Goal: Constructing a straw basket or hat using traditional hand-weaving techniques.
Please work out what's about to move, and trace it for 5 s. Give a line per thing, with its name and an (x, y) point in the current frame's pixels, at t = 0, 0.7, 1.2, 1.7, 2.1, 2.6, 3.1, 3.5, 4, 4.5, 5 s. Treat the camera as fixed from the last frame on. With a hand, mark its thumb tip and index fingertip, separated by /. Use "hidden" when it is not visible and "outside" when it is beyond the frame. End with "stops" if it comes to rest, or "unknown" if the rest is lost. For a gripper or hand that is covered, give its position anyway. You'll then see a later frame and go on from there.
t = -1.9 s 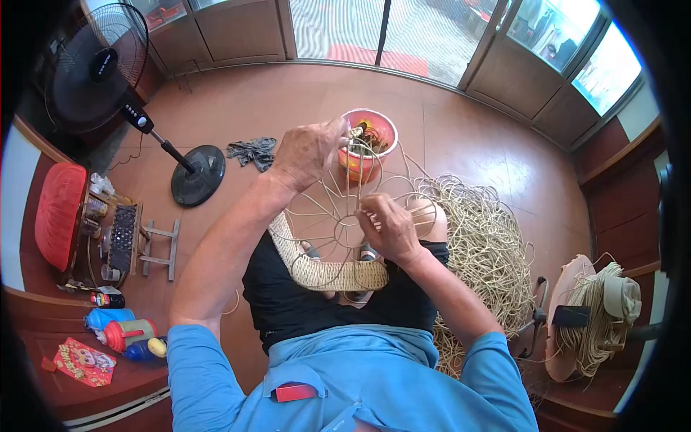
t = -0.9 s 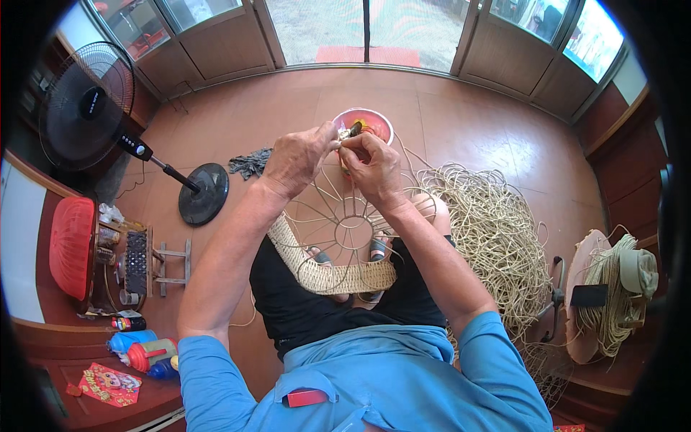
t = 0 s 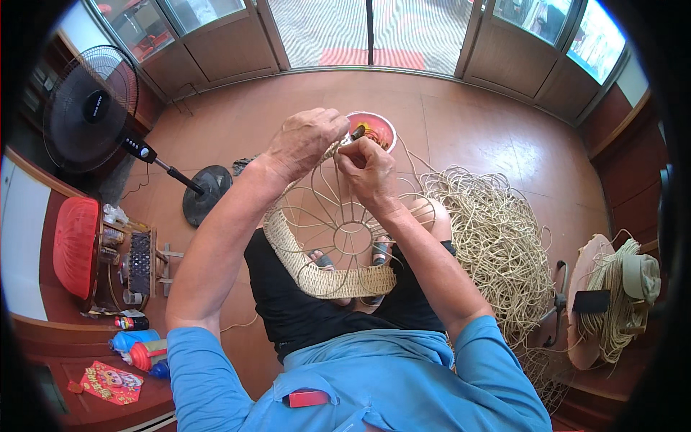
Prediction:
long straw strand: (336, 153) (342, 156) (339, 168) (342, 162) (343, 167) (343, 177) (351, 202) (348, 210) (347, 209) (340, 214) (339, 232)
left hand: (340, 135)/(337, 130) (359, 140)/(354, 135) (339, 179)/(335, 170) (344, 172)/(345, 170) (336, 172)/(331, 167) (340, 184)/(338, 182) (335, 196)/(336, 189) (334, 206)/(333, 202) (335, 208)/(330, 203) (333, 207)/(329, 205) (338, 204)/(334, 200)
right hand: (339, 156)/(344, 154) (343, 155)/(343, 148) (344, 153)/(345, 150) (347, 152)/(347, 150) (348, 155)/(348, 152) (344, 156)/(348, 154) (356, 246)/(354, 222) (353, 249)/(349, 223) (351, 241)/(349, 217) (348, 225)/(345, 216) (354, 233)/(344, 241)

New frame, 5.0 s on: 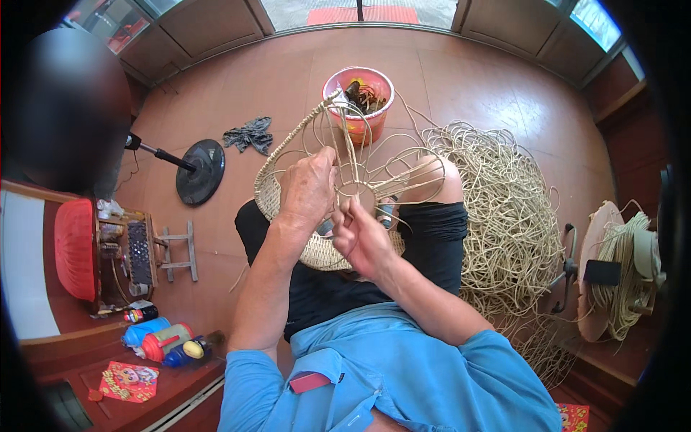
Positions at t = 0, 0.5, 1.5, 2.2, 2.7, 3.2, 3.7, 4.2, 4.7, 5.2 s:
long straw strand: (338, 197) (376, 256) (415, 295) (350, 314) (256, 295) (339, 299) (371, 271) (371, 282) (291, 219) (219, 222)
left hand: (334, 167)/(330, 163) (367, 207)/(367, 212) (357, 227)/(363, 223) (320, 227)/(340, 228) (42, 258)/(73, 236) (361, 251)/(383, 265) (362, 204)/(351, 182) (349, 199)/(360, 217) (228, 254)/(254, 271) (85, 249)/(97, 242)
right hand: (355, 197)/(344, 206) (387, 287)/(389, 305) (531, 247)/(537, 243) (349, 189)/(355, 178) (347, 179)/(352, 174) (355, 184)/(345, 177) (359, 183)/(349, 173) (353, 180)/(349, 173) (345, 186)/(347, 175) (341, 186)/(344, 177)

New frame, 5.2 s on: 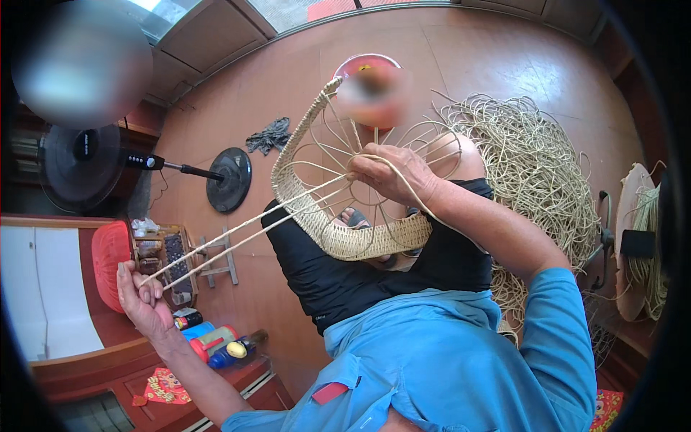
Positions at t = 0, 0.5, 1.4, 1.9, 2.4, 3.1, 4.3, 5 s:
long straw strand: (243, 227) (225, 248) (299, 148) (305, 150) (305, 150) (289, 238) (302, 161) (306, 157)
left hand: (119, 267)/(129, 259) (99, 333)/(105, 332) (349, 183)/(330, 161) (370, 180)/(352, 162) (354, 185)/(351, 185) (221, 283)/(230, 288) (338, 181)/(329, 164) (368, 174)/(353, 156)
right hand: (357, 177)/(358, 168) (354, 174)/(358, 166) (363, 172)/(358, 166) (376, 171)/(361, 165) (374, 171)/(360, 165) (357, 182)/(361, 169) (358, 171)/(358, 164) (371, 171)/(361, 166)

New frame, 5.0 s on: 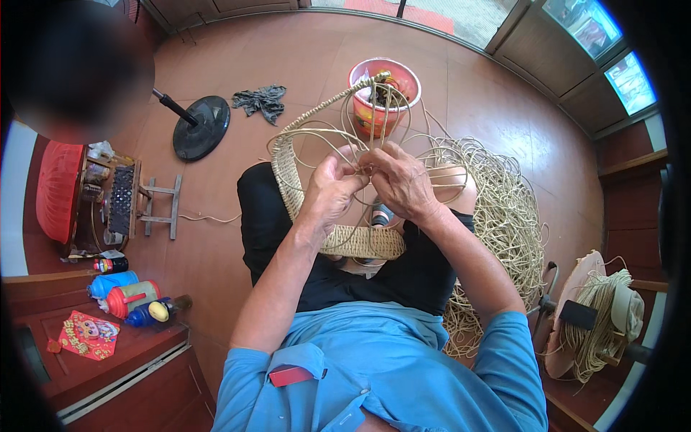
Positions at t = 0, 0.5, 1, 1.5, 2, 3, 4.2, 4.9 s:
long straw strand: (313, 132) (317, 133) (337, 195) (211, 206) (198, 151) (307, 143) (314, 150) (319, 154)
left hand: (370, 173)/(357, 149) (356, 179)/(350, 174) (320, 207)/(320, 220) (86, 236)/(93, 244) (45, 201)/(42, 193) (341, 160)/(336, 163) (356, 185)/(349, 187) (366, 190)/(358, 196)
right hand: (374, 171)/(366, 163) (374, 172)/(365, 163) (361, 179)/(365, 166) (356, 174)/(363, 166) (355, 168)/(364, 165) (358, 165)/(365, 161) (384, 174)/(374, 152) (367, 179)/(357, 166)

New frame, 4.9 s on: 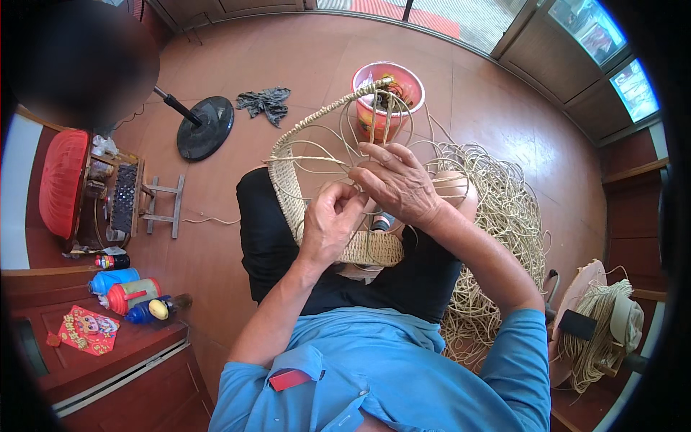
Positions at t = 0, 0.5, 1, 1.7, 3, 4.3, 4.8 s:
partly woven wire basket frame: (358, 186) (363, 176) (384, 145) (368, 128) (364, 181) (360, 177) (357, 174)
long straw strand: (318, 160) (324, 156) (280, 158) (188, 169) (320, 143) (349, 194) (207, 171)
left hand: (365, 197)/(357, 202) (349, 194)/(344, 206) (170, 197)/(177, 206) (106, 191)/(104, 186) (363, 202)/(365, 161) (317, 221)/(319, 199) (56, 191)/(60, 203)
right hand: (366, 185)/(356, 173) (364, 188)/(361, 180) (381, 141)/(388, 135) (382, 112)/(388, 107) (385, 177)/(380, 167) (375, 175)/(383, 163) (366, 168)/(377, 163)

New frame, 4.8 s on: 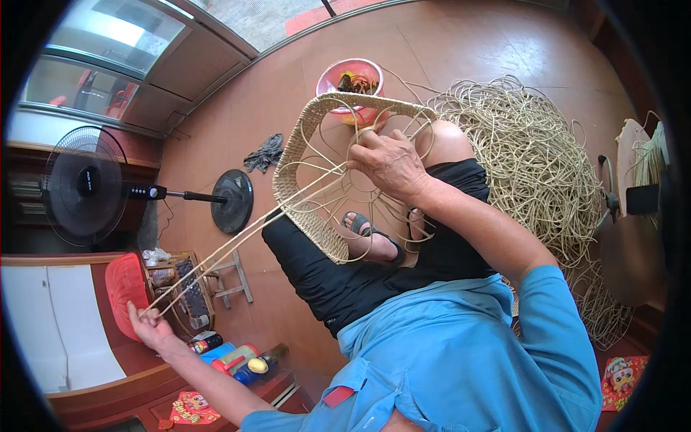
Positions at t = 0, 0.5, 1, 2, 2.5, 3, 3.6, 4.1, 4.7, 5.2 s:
long straw strand: (243, 235) (259, 156) (305, 153) (263, 231) (232, 196) (310, 161) (310, 162) (313, 163) (261, 247) (314, 174)
left hand: (125, 303)/(133, 310) (227, 241)/(221, 229) (366, 200)/(332, 164) (165, 278)/(164, 272) (170, 265)/(162, 258) (351, 202)/(322, 175) (372, 190)/(336, 160) (359, 201)/(350, 178) (159, 307)/(166, 311) (286, 207)/(279, 187)
right hand: (352, 166)/(359, 157) (353, 161)/(357, 157) (367, 167)/(363, 159) (353, 169)/(359, 160) (349, 162)/(357, 157) (362, 165)/(360, 160) (368, 165)/(366, 157) (362, 172)/(366, 162) (352, 172)/(361, 165) (353, 170)/(362, 164)

